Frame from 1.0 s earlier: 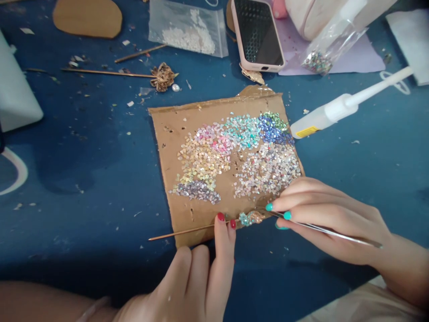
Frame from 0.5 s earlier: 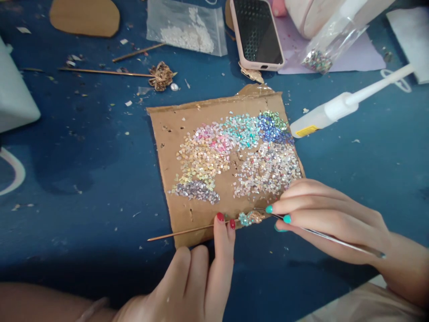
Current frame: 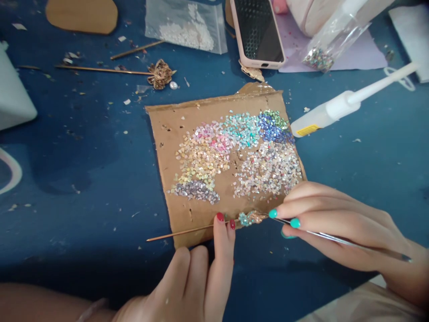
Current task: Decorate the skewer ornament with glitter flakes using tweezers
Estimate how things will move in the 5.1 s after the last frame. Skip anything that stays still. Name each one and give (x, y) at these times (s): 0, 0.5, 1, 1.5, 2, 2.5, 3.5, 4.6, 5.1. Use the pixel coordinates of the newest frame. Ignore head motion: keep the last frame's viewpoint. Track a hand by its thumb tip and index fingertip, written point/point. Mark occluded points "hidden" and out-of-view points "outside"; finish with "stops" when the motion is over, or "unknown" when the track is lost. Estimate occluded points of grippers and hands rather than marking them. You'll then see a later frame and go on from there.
metal tweezers: (335, 239) (331, 239) (328, 239) (331, 240) (334, 240) (332, 240) (325, 236) (304, 228) (309, 230)
skewer ornament with teal flower: (240, 220) (240, 220) (240, 220) (240, 220) (240, 220) (240, 220) (240, 218) (232, 216) (233, 217)
left hand: (216, 254)/(224, 229) (217, 250)/(225, 225) (216, 250)/(226, 227) (217, 252)/(226, 226) (215, 248)/(226, 230) (214, 250)/(225, 233) (213, 250)/(225, 227) (222, 247)/(227, 226) (225, 249)/(228, 226)
right hand: (289, 224)/(292, 231) (288, 228)/(290, 232) (283, 225)/(286, 228) (287, 225)/(287, 229) (289, 224)/(286, 232) (290, 226)/(288, 234) (285, 222)/(287, 231) (285, 221)/(281, 231) (286, 223)/(286, 230)

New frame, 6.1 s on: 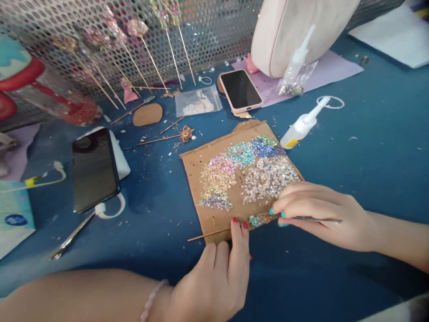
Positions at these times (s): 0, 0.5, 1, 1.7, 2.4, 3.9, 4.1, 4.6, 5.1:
metal tweezers: (303, 217) (303, 217) (304, 217) (307, 216) (304, 219) (305, 220) (305, 220) (305, 221) (306, 226)

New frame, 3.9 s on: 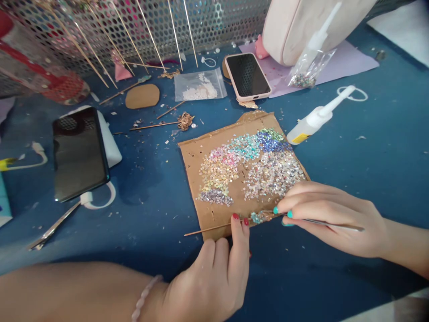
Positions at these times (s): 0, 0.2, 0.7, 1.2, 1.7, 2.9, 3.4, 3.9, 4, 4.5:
metal tweezers: (312, 221) (312, 221) (312, 222) (313, 227) (327, 232) (309, 156) (301, 133) (302, 130) (303, 130) (300, 141)
skewer ornament with teal flower: (251, 218) (251, 218) (251, 218) (251, 219) (250, 217) (252, 204) stops
cardboard sheet with glitter flakes: (242, 171) (242, 171) (242, 171) (242, 171) (242, 171) (242, 171) (243, 164) (242, 164) (243, 165) (240, 186)
left hand: (245, 248)/(247, 225) (244, 248)/(247, 225) (243, 248)/(247, 226) (242, 248)/(246, 225) (241, 248)/(245, 225) (228, 220)/(226, 205) (195, 184)/(189, 154) (192, 179)/(190, 155) (193, 181)/(192, 159) (188, 208)/(186, 178)
right hand: (290, 214)/(289, 225) (289, 214)/(289, 224) (292, 215)/(288, 225) (294, 218)/(285, 228) (298, 220)/(301, 229) (292, 165)/(289, 157) (285, 140)/(278, 128) (283, 139)/(277, 128) (285, 140)/(277, 130) (285, 146)/(278, 141)

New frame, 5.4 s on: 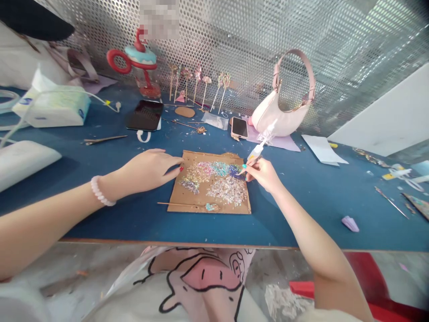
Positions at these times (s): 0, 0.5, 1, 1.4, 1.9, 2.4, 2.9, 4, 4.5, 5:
metal tweezers: (250, 165) (240, 183) (234, 190) (234, 191) (234, 191) (234, 191) (234, 192) (235, 187) (235, 185) (252, 187)
skewer ornament with teal flower: (206, 207) (206, 207) (208, 208) (208, 208) (208, 208) (208, 208) (208, 207) (204, 210) (203, 209) (203, 198)
left hand: (180, 168)/(183, 167) (191, 194)/(202, 197) (181, 211)/(206, 221) (184, 211)/(203, 221) (185, 211)/(206, 220) (183, 211)/(210, 221) (184, 212)/(204, 222) (192, 204)/(187, 208) (185, 201)/(184, 208) (183, 204)/(185, 208)
right hand: (242, 162)/(242, 166) (231, 189)/(230, 189) (225, 195)/(225, 199) (224, 196)/(225, 201) (225, 195)/(224, 201) (225, 196)/(225, 201) (224, 196)/(225, 201) (227, 190)/(227, 193) (228, 189)/(228, 192) (245, 196)/(244, 196)

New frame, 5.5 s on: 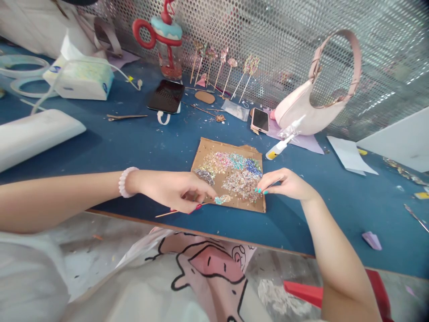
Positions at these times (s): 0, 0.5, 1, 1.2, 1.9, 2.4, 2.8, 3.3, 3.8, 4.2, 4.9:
metal tweezers: (269, 185) (264, 176) (262, 170) (261, 171) (270, 162) (266, 174) (266, 176) (253, 188) stops
skewer ornament with teal flower: (216, 200) (212, 201) (210, 203) (209, 202) (207, 204) (202, 213) (202, 220) stops
cardboard sheet with glitter flakes: (229, 174) (229, 174) (229, 174) (229, 174) (229, 175) (223, 181) stops
left hand: (198, 207)/(214, 207) (195, 209)/(212, 206) (199, 208)/(209, 206) (198, 209)/(208, 206) (197, 207)/(206, 206) (192, 215)/(201, 216) (194, 223)/(196, 223) (193, 218)/(196, 217) (193, 220)/(207, 221) (186, 230)/(213, 224) (193, 221)/(204, 227)
right hand: (262, 193)/(259, 192) (254, 182)/(252, 180) (256, 174)/(253, 172) (258, 173)/(254, 171) (269, 164)/(265, 161) (263, 176)/(258, 174) (256, 179)/(253, 178) (241, 193)/(238, 192) (241, 198)/(240, 198) stops

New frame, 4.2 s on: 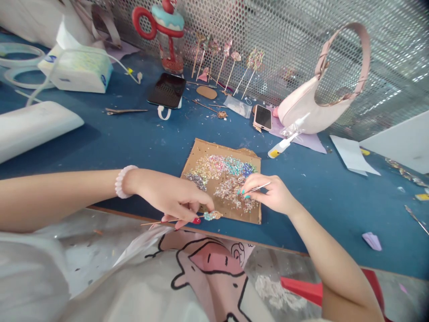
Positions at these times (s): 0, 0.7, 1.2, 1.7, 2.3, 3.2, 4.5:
left hand: (186, 228)/(214, 222) (193, 219)/(204, 225) (189, 231)/(210, 225) (194, 223)/(206, 224) (193, 222)/(206, 224) (192, 222)/(210, 227) (192, 223)/(211, 227)

